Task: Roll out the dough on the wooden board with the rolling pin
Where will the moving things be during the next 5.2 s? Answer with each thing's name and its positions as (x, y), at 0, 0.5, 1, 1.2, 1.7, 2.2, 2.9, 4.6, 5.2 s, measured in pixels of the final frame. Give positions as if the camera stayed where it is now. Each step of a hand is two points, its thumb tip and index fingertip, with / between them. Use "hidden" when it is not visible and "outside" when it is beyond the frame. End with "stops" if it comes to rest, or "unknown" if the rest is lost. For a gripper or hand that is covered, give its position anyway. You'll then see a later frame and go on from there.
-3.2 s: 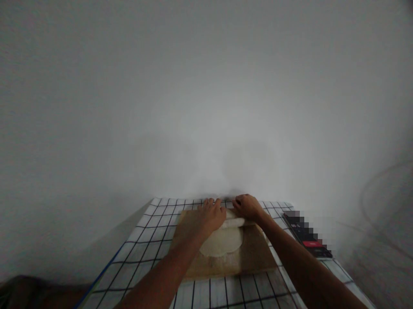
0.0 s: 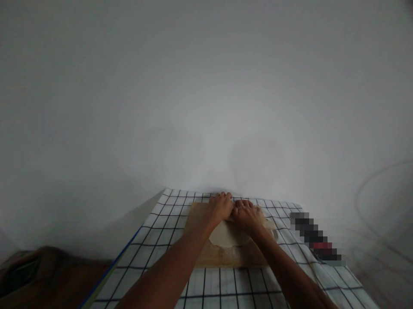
wooden rolling pin: (232, 218) (238, 232) (222, 230) (224, 225) (226, 212) (225, 219) (216, 242) (225, 216) (215, 233)
left hand: (230, 202)/(231, 198) (227, 220)/(228, 212) (209, 217)/(214, 214) (216, 210)/(219, 207) (219, 196)/(216, 199) (214, 204)/(214, 200) (202, 241)/(210, 226) (213, 200)/(214, 198) (207, 224)/(214, 217)
right hand: (237, 210)/(236, 209) (253, 223)/(251, 224) (236, 217)/(235, 212) (234, 209)/(233, 206) (234, 197)/(233, 198) (239, 209)/(237, 205) (231, 247)/(230, 230) (237, 200)/(235, 201) (229, 227)/(230, 217)

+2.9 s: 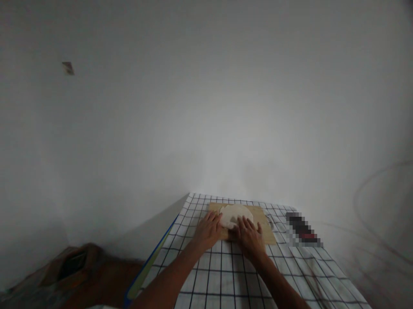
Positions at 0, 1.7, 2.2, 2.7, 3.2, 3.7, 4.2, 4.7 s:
wooden rolling pin: (228, 225) (234, 213) (228, 222) (233, 225) (238, 214) (240, 210) stops
left hand: (219, 224)/(224, 215) (225, 201)/(225, 200) (221, 214)/(226, 211) (223, 221)/(225, 220) unknown
right hand: (238, 227)/(238, 218) (243, 202)/(241, 203) (237, 217)/(238, 212) (242, 230)/(242, 226) (244, 213)/(246, 213) (248, 201)/(249, 204) (250, 201)/(250, 205) (249, 206)/(248, 207)

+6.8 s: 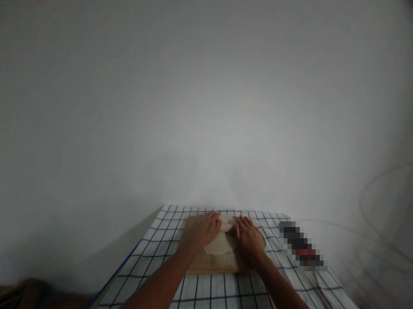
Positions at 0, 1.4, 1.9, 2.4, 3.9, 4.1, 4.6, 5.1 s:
wooden rolling pin: (226, 227) (222, 222) (222, 219) (223, 223) (216, 246) (218, 244) (220, 235) (220, 233)
left hand: (217, 220)/(221, 214) (215, 214)/(216, 216) (219, 206)/(214, 211) (215, 216)/(216, 216) (214, 247)/(220, 234) (217, 238)/(222, 227) (219, 224)/(221, 220) unknown
right hand: (236, 225)/(235, 221) (231, 211)/(232, 216) (229, 207)/(230, 210) unknown

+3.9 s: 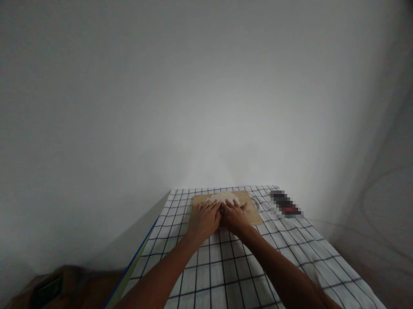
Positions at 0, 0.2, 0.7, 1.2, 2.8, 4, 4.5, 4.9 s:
wooden rolling pin: (220, 212) (221, 211) (222, 206) (222, 204) (239, 182) (246, 181) (231, 194) (225, 209)
left hand: (218, 213)/(222, 204) (220, 207)/(223, 200) (221, 198)/(222, 195) unknown
right hand: (222, 214)/(220, 204) (223, 208)/(221, 198) (224, 197)/(222, 193) (224, 193)/(223, 190) (247, 189)/(248, 199) (254, 189)/(252, 199) (241, 196)/(247, 203) (233, 203)/(238, 205)

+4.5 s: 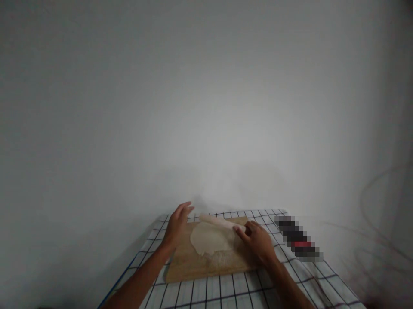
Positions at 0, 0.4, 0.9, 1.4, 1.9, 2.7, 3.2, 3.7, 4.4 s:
wooden rolling pin: (226, 224) (218, 245) (219, 241) (221, 238) (223, 243) (221, 233) (220, 233) (221, 239) (221, 251)
left hand: (191, 207)/(196, 205) (210, 229)/(214, 223) (212, 221)/(214, 219) (211, 216)/(211, 219) (214, 223)/(216, 216) (212, 211)/(211, 214) (211, 212)/(209, 216) (212, 221)/(212, 219) (208, 238)/(213, 231)
right hand: (237, 227)/(246, 236) (228, 237)/(234, 239) (234, 229)/(232, 228) (234, 223)/(232, 218) (236, 236)/(234, 229) (233, 218)/(233, 220) unknown

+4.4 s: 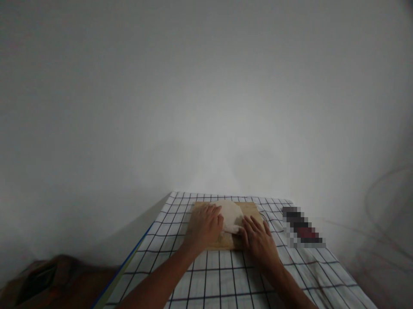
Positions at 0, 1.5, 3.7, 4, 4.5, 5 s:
wooden rolling pin: (232, 228) (231, 220) (234, 213) (233, 214) (231, 219) (231, 222)
left hand: (220, 217)/(223, 210) (222, 210)/(224, 203) (231, 195)/(229, 199) (228, 198)/(229, 198) (222, 206)/(226, 199) (222, 225)/(224, 214)
right hand: (244, 229)/(241, 220) (244, 211)/(241, 209) unknown

